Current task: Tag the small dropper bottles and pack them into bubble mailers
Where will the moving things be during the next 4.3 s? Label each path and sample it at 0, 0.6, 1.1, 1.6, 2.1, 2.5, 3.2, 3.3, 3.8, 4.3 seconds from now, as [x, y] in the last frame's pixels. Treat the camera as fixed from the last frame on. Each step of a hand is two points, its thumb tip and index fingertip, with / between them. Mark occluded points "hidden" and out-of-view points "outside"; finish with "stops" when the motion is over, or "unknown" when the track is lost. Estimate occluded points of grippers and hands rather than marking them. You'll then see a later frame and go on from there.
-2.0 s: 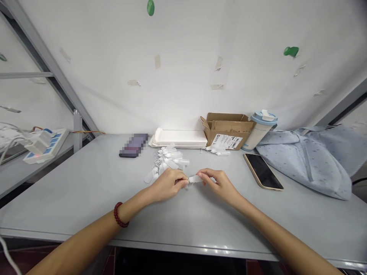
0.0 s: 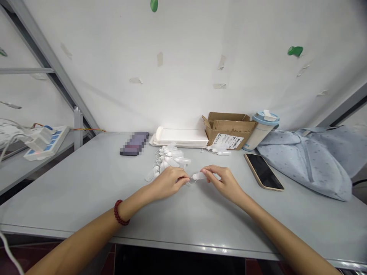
small translucent dropper bottle with white cap: [199, 176] [197, 178] [197, 181] [198, 182] [200, 179] [200, 177] [196, 163] [185, 153] [173, 149] [173, 148]
left hand: [188, 179]/[189, 185] [188, 180]/[189, 187] [189, 182]/[189, 188] [190, 185]/[190, 191] [192, 182]/[192, 188] [190, 180]/[191, 188] [182, 166]/[182, 173] [174, 159]/[173, 165] [165, 154]/[163, 159] [164, 150]/[164, 153]
right hand: [203, 171]/[201, 178] [201, 172]/[202, 184] [201, 174]/[200, 184] [200, 175]/[200, 184] [203, 171]/[202, 180] [204, 170]/[202, 179] [206, 167]/[203, 167] [208, 165]/[206, 162] [228, 160]/[223, 151] [223, 160]/[224, 158]

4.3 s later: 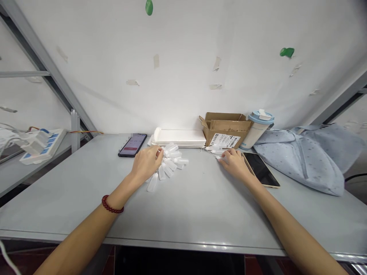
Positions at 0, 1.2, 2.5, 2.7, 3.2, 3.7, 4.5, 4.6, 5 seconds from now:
small translucent dropper bottle with white cap: [221, 157] [203, 171] [199, 177] [199, 177] [197, 181] [196, 189] [201, 177] [201, 176] [198, 183]
left hand: [162, 151]/[163, 154] [189, 175]/[188, 182] [187, 176]/[189, 182] [187, 177]/[190, 183] [187, 181]/[190, 187] [190, 190]/[190, 199] [192, 181]/[194, 179] [191, 180]/[194, 178] [190, 183]/[191, 191]
right hand: [221, 159]/[222, 157] [205, 166]/[204, 178] [200, 172]/[197, 181] [199, 173]/[198, 184] [198, 177]/[200, 188] [195, 182]/[201, 194] [200, 171]/[204, 182] [201, 169]/[206, 182] [197, 177]/[203, 190]

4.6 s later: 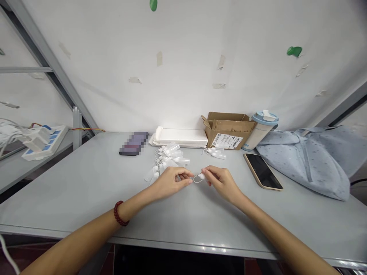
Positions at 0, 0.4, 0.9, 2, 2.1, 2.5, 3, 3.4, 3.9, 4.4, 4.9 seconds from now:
small translucent dropper bottle with white cap: [203, 176] [199, 184] [198, 188] [169, 151] [170, 151] [172, 151] hidden hidden hidden hidden hidden
small translucent dropper bottle with white cap: hidden hidden hidden [217, 155] [217, 156] [210, 160] [199, 173] [200, 171] [199, 175] stops
left hand: [192, 181]/[195, 178] [192, 183]/[192, 191] [191, 189]/[191, 198] [161, 155]/[154, 162] [162, 153]/[153, 161] [165, 149]/[157, 160] [191, 174]/[192, 162] [189, 169]/[189, 165] [189, 167]/[189, 173] [188, 169]/[187, 172] [190, 176]/[188, 176]
right hand: [203, 170]/[207, 183] [199, 178]/[204, 191] [196, 180]/[202, 193] [218, 162]/[215, 156] [219, 161]/[215, 157] [211, 163]/[208, 159] [203, 171]/[196, 171] [206, 168]/[199, 170] [204, 171]/[197, 174] [204, 171]/[198, 175] [202, 173]/[196, 177]

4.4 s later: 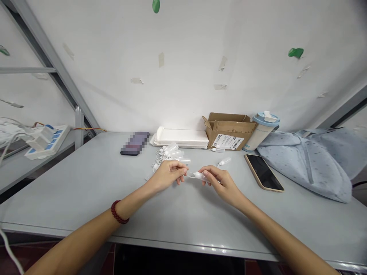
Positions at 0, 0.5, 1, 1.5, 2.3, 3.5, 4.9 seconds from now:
small translucent dropper bottle with white cap: [200, 176] [199, 178] [200, 177] [201, 177] [202, 176] [202, 180] [186, 155]
left hand: [189, 170]/[188, 173] [191, 176]/[189, 176] [191, 175]/[188, 173] [191, 175]/[188, 174] [190, 176]/[190, 175] [192, 179]/[191, 174] [176, 157]/[174, 157]
right hand: [205, 172]/[199, 175] [203, 173]/[197, 178] [204, 172]/[199, 177] [204, 172]/[198, 178] [205, 170]/[200, 176] [204, 173]/[200, 181] [213, 162]/[212, 158]

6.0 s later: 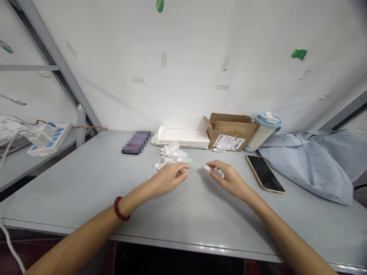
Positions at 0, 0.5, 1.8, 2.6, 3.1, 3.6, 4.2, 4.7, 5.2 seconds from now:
small translucent dropper bottle with white cap: [213, 170] [206, 177] [205, 181] [203, 186] [204, 182] [205, 182] [200, 178] [174, 147] [175, 149]
left hand: [189, 174]/[191, 171] [192, 178]/[194, 183] [195, 176]/[193, 182] [196, 183]/[193, 189] [194, 175]/[192, 186] [195, 174]/[194, 184] [190, 173]/[187, 182] [166, 144]/[165, 151] [165, 145]/[165, 148]
right hand: [210, 171]/[205, 167] [204, 179]/[198, 174] [201, 182]/[197, 182] [198, 187]/[197, 188] [197, 184]/[195, 183] [198, 184]/[194, 181] [196, 183]/[196, 176] [222, 158]/[224, 146] [224, 155]/[221, 150]

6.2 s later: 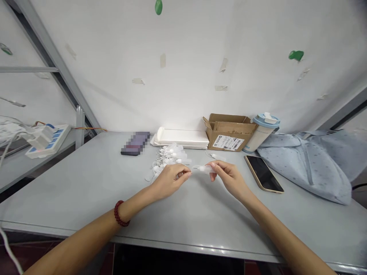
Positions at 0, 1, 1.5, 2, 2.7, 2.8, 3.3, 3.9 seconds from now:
small translucent dropper bottle with white cap: [205, 169] [205, 172] [204, 172] [202, 174] [204, 169] [204, 169] [203, 172] [201, 176]
right hand: [212, 163]/[208, 173] [211, 165]/[207, 175] [210, 165]/[207, 176] [208, 167]/[204, 176] [211, 165]/[206, 173] [211, 164]/[206, 173] [209, 166]/[204, 174] [206, 170]/[202, 178]

